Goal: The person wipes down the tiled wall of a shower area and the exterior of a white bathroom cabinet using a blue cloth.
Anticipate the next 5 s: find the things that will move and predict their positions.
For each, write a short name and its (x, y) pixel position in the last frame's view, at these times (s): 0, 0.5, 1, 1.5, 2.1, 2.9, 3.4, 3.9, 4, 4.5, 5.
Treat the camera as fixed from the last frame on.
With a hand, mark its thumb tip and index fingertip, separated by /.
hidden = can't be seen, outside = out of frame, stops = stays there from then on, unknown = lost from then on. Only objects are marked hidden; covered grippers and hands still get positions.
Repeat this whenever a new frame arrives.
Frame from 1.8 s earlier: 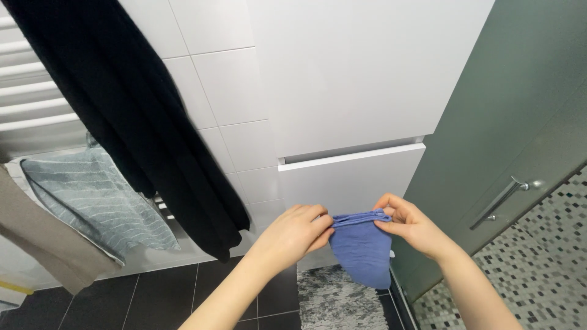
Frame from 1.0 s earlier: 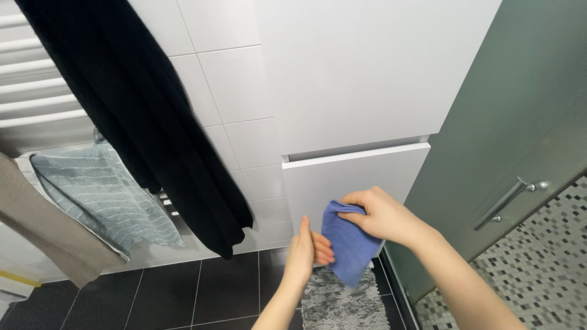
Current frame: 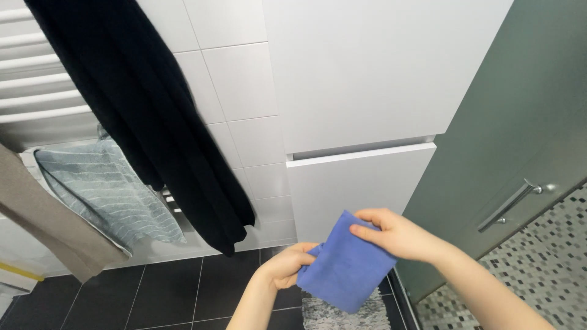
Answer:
blue cloth: (348, 263) (343, 273) (345, 250) (348, 231) (382, 183) (329, 134) outside outside outside (313, 144) outside
left hand: (323, 268)/(333, 261) (323, 266)/(331, 259) (337, 221)/(323, 214) (325, 203)/(331, 213) (341, 147)/(333, 139) outside outside outside outside outside outside
right hand: (349, 228)/(346, 240) (340, 230)/(334, 224) (351, 235)/(339, 228) (369, 213)/(350, 215) (421, 165)/(387, 156) (329, 145)/(307, 147) outside outside outside (313, 155)/(297, 159) outside

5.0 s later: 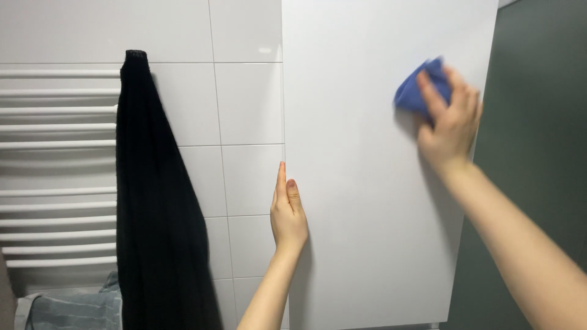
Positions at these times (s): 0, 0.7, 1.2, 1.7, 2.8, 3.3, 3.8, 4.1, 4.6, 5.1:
blue cloth: (425, 91) (484, 68) (428, 312) (416, 1) (327, 249) outside (319, 309) (370, 75) (358, 314) (435, 108)
left hand: (288, 183)/(281, 164) (291, 184)/(283, 164) (290, 184)/(283, 165) (292, 184)/(286, 166) (270, 184)/(282, 167) (276, 181)/(285, 162) (280, 180)/(284, 166) (290, 181)/(284, 166) (294, 184)/(286, 166) (294, 185)/(285, 166)
right hand: (419, 122)/(419, 83) (476, 100)/(479, 61) outside/(405, 316) (410, 53)/outside (333, 256)/(307, 254) (321, 16)/outside (321, 319)/(303, 322) (377, 101)/(358, 76) (358, 327)/(342, 326) (430, 146)/(429, 105)

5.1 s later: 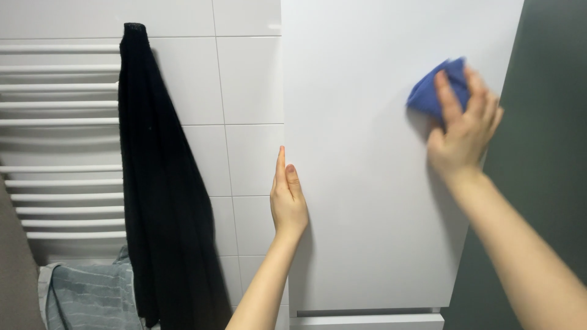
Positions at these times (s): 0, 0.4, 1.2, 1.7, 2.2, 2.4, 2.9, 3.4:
blue cloth: (439, 89) (416, 283) (451, 270) (359, 228) outside (360, 137) outside (296, 54)
left hand: (288, 168)/(281, 149) (289, 168)/(283, 149) (292, 169)/(284, 150) (289, 172)/(282, 152) (291, 171)/(285, 151) (289, 172)/(283, 153) (290, 172)/(286, 152) (266, 167)/(282, 152)
right hand: (433, 129)/(432, 85) (426, 284)/(398, 287) (452, 274)/(432, 268) (365, 236)/(339, 228) (460, 37)/outside (376, 150)/(348, 127) outside (311, 90)/(276, 52)

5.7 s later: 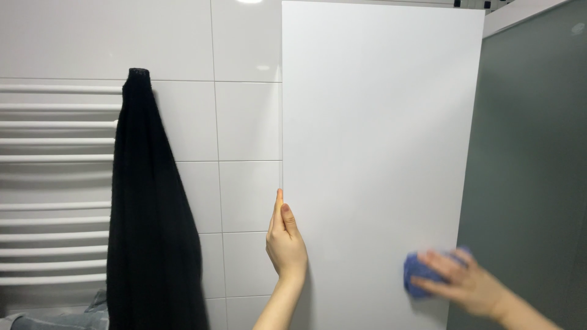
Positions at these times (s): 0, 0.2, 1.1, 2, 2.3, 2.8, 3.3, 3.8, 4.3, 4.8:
blue cloth: (431, 272) (461, 85) (410, 120) (342, 144) outside (341, 74) outside (302, 25) (301, 222) (333, 322)
left hand: (282, 209)/(281, 193) (284, 210)/(281, 193) (282, 209)/(277, 192) (284, 207)/(279, 191) (283, 211)/(280, 194) (283, 210)/(280, 193) (268, 212)/(277, 194) (271, 215)/(280, 193) (242, 215)/(270, 200) (296, 290)/(284, 253)
right hand: (439, 293)/(414, 280) (468, 118)/(454, 84) (421, 154)/(398, 121) (356, 176)/(326, 146) outside (356, 118)/(328, 72) outside (326, 63)/(282, 16) (304, 237)/(273, 223) (346, 318)/(333, 294)

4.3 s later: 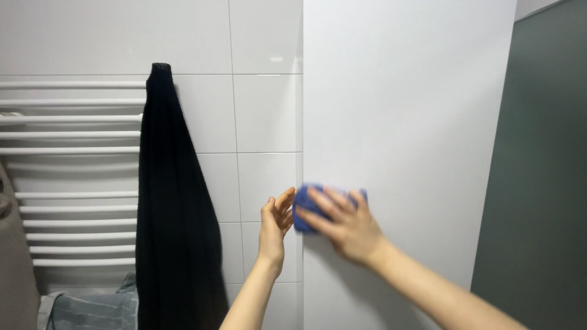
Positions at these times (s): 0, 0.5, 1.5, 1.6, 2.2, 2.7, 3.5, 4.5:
blue cloth: (325, 208) (355, 298) (388, 184) (392, 234) (427, 56) (465, 133) (457, 305) (404, 285)
left hand: (271, 200)/(295, 188) (323, 267)/(310, 236) (399, 210)/(426, 180) (401, 256)/(431, 236) (431, 89)/(452, 61) (454, 143)/(478, 141) (456, 315)/(463, 311) (399, 294)/(404, 291)
right hand: (327, 222)/(300, 208) (365, 296)/(353, 276) (485, 176)/(465, 187) (483, 178)/(463, 188) (497, 172)/(497, 197) (500, 174)/(495, 197) (524, 171)/(479, 171) (495, 185)/(475, 192)

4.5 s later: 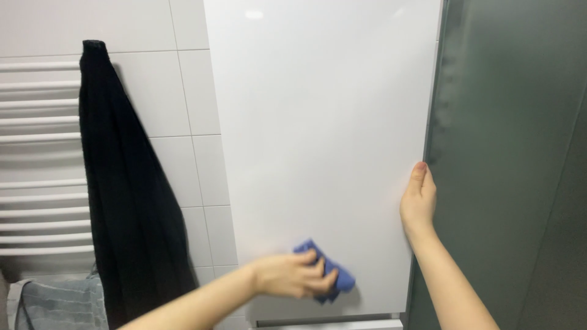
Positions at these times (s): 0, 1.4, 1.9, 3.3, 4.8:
blue cloth: (326, 271) (281, 282) (242, 58) (320, 231) (387, 133)
left hand: (317, 281)/(326, 277) (274, 296)/(295, 284) (246, 86)/(256, 67) (314, 233)/(330, 233) (385, 140)/(407, 131)
right hand: (421, 164)/(406, 172) (414, 164)/(409, 181) (414, 165)/(414, 188) (414, 168)/(410, 186) (416, 169)/(409, 186)

